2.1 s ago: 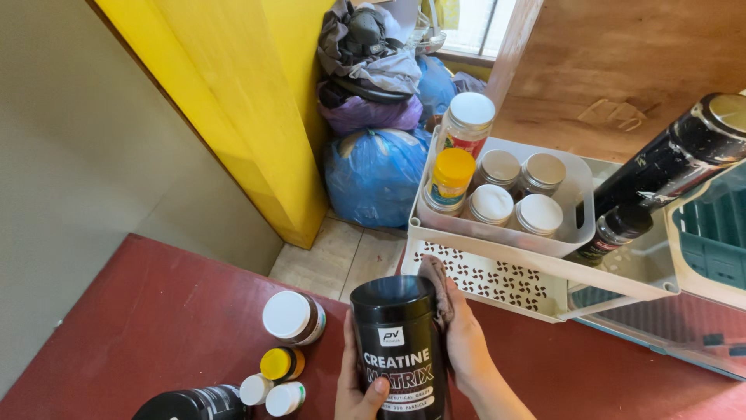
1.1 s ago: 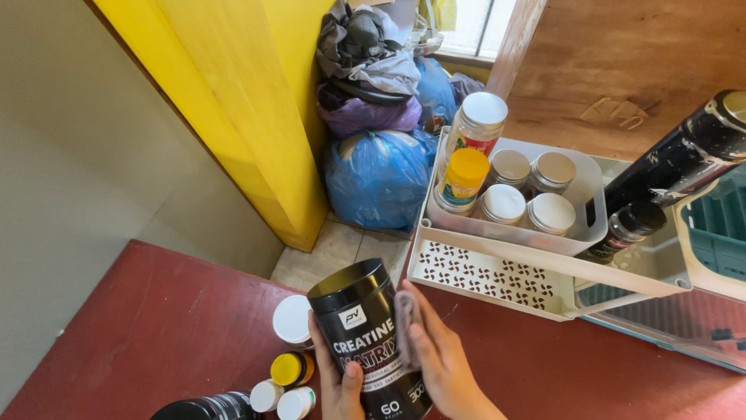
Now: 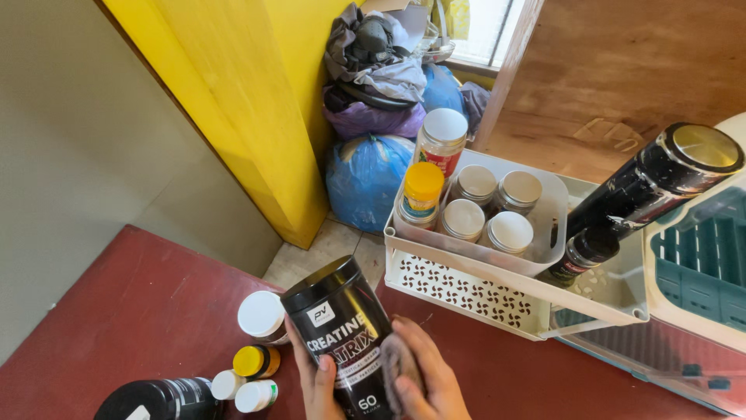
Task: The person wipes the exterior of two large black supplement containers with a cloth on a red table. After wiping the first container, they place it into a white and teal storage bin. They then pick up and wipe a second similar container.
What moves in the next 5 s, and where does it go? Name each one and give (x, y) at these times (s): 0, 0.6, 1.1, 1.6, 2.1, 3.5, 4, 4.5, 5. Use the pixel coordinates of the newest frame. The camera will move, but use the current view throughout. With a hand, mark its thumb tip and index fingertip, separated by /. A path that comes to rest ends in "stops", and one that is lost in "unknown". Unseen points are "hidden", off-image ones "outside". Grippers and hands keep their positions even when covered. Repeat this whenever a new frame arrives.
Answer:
black Creatine Matrix container: (346, 341) (377, 359) (384, 358) (382, 370) (360, 367) (332, 341) (324, 336) (343, 351) (360, 357)
small gray-mauve cloth: (397, 371) (418, 318) (424, 315) (421, 321) (391, 332) (368, 376) (376, 373) (392, 348) (396, 326)
left hand: (324, 357)/(290, 313) (356, 381)/(329, 322) (368, 395)/(345, 318) (364, 406)/(346, 326) (332, 391)/(327, 320) (322, 355)/(295, 317) (299, 352)/(291, 320) (299, 364)/(315, 319) (331, 377)/(330, 322)
right hand: (398, 377)/(399, 325) (420, 316)/(412, 284) (421, 323)/(418, 280) (438, 303)/(417, 277) (388, 323)/(398, 281) (355, 398)/(369, 344) (368, 386)/(385, 331) (383, 353)/(390, 310) (401, 318)/(393, 286)

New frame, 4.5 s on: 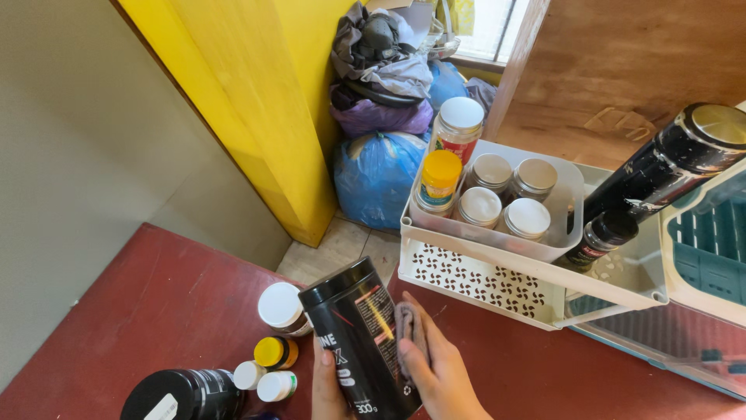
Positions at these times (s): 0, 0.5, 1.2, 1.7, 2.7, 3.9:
black Creatine Matrix container: (361, 341) (378, 348) (383, 352) (381, 350) (368, 347) (344, 326)
small gray-mauve cloth: (409, 337) (413, 314) (391, 311) (400, 316) (409, 323) (372, 374)
left hand: (320, 354)/(332, 311) (351, 366)/(346, 315) (378, 364)/(352, 309) (381, 370)/(346, 309) (346, 358)/(335, 310) (309, 343)/(309, 307)
right hand: (401, 342)/(405, 300) (418, 306)/(408, 276) (375, 330)/(376, 297) (397, 318)/(400, 274) (410, 318)/(403, 290) (365, 393)/(352, 371)

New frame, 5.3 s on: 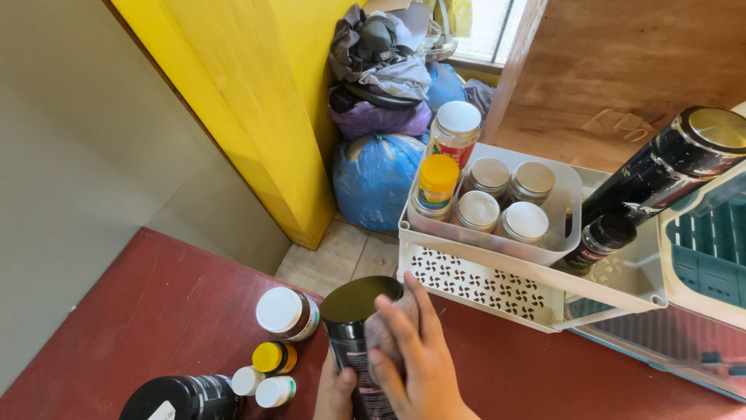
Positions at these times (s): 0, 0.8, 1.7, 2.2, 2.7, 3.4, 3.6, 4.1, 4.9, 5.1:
black Creatine Matrix container: (369, 354) (372, 361) (348, 334) (341, 331) (356, 341) (372, 351) (385, 356) (380, 353) (372, 344) (358, 337)
small gray-mauve cloth: (390, 331) (402, 329) (376, 366) (381, 378) (389, 353) (389, 334) (422, 309) (409, 324) (400, 330) (381, 359)
left hand: (346, 367)/(359, 315) (330, 376)/(358, 329) (321, 343)/(331, 312) (301, 341)/(328, 316) (325, 341)/(311, 297) (352, 358)/(345, 305) (347, 361)/(362, 315) (349, 358)/(356, 301) (338, 336)/(351, 302) (327, 332)/(336, 301)
right hand: (375, 350)/(382, 300) (398, 326)/(400, 278) (362, 392)/(362, 349) (364, 401)/(364, 358) (380, 370)/(389, 310) (378, 351)/(380, 308) (432, 293)/(419, 261) (405, 322)/(410, 277) (390, 347)/(406, 293) (366, 386)/(365, 344)

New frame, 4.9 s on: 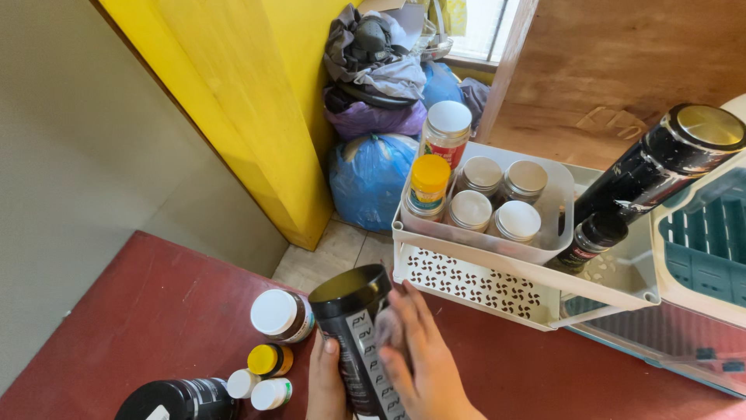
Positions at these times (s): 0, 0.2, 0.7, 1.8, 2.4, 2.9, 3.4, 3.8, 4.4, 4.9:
black Creatine Matrix container: (364, 345) (350, 338) (340, 328) (386, 349) (389, 354) (389, 356) (382, 346) (370, 338) (357, 326) (345, 315)
small gray-mauve cloth: (390, 330) (372, 360) (373, 374) (419, 294) (425, 297) (424, 295) (408, 308) (394, 321) (387, 330) (380, 351)
left hand: (330, 338)/(344, 303) (319, 334)/(328, 303) (293, 330)/(317, 303) (340, 350)/(368, 305) (345, 349)/(372, 301) (351, 362)/(371, 312) (368, 353)/(357, 295) (351, 347)/(345, 299) (326, 329)/(327, 286) (310, 316)/(315, 289)
right hand: (380, 348)/(396, 293) (357, 387)/(355, 345) (360, 397)/(353, 360) (416, 293)/(413, 252) (424, 294)/(421, 257) (431, 284)/(415, 255) (401, 309)/(405, 264) (374, 347)/(379, 301) (368, 364)/(368, 317) (370, 377)/(370, 336)

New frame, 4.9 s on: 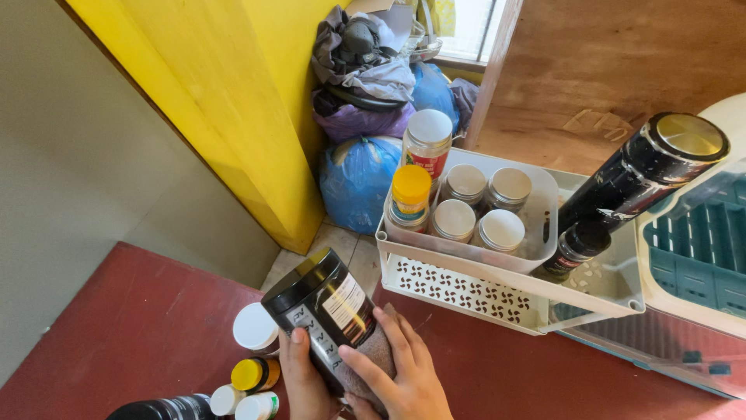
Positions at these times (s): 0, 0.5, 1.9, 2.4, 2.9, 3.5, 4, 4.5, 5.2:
black Creatine Matrix container: (332, 327) (328, 334) (356, 356) (366, 360) (367, 360) (413, 366) (419, 355) (417, 365) (412, 353)
small gray-mauve cloth: (367, 364) (388, 341) (389, 330) (402, 317) (400, 314) (452, 340) (442, 361) (447, 351) (445, 365)
left hand: (295, 330)/(302, 300) (276, 339)/(312, 310) (315, 363)/(340, 315) (328, 371)/(351, 313) (329, 367)/(359, 316) (385, 365)/(383, 294) (396, 356)/(382, 282) (407, 360)/(389, 296) (401, 350)/(375, 279)
right hand: (357, 391)/(355, 350) (380, 348)/(383, 306) (382, 335)/(377, 290) (412, 303)/(397, 264) (405, 309)/(398, 265) (455, 338)/(459, 290) (423, 388)/(436, 342) (426, 359)/(445, 325) (432, 371)/(458, 319)

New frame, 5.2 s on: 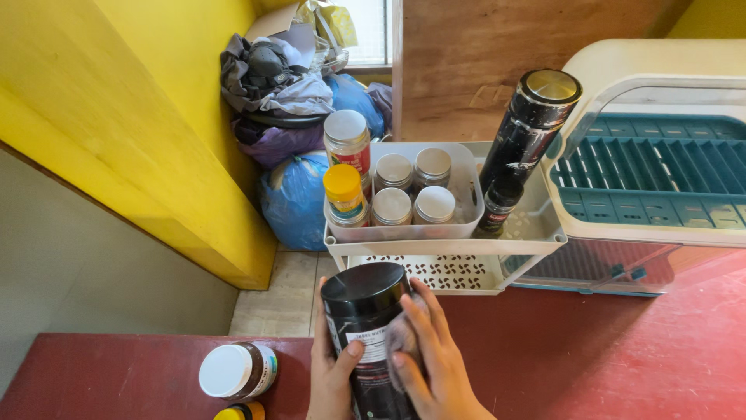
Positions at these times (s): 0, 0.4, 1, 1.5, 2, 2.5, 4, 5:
black Creatine Matrix container: (373, 342) (346, 327) (344, 335) (402, 350) (457, 351) (467, 344) (457, 349) (424, 343)
small gray-mauve cloth: (403, 342) (379, 368) (399, 373) (435, 343) (498, 323) (506, 316) (488, 310) (487, 348)
left hand: (360, 341)/(324, 283) (328, 326)/(290, 287) (307, 327)/(308, 298) (385, 362)/(384, 309) (444, 354)/(419, 298) (460, 335)/(432, 302) (403, 340)/(437, 307) (363, 342)/(394, 311)
right hand: (393, 352)/(405, 296) (363, 389)/(373, 350) (379, 396)/(389, 342) (419, 379)/(417, 320) (487, 351)/(483, 306) (491, 338)/(492, 295) (495, 314)/(477, 284) (483, 357)/(474, 311)

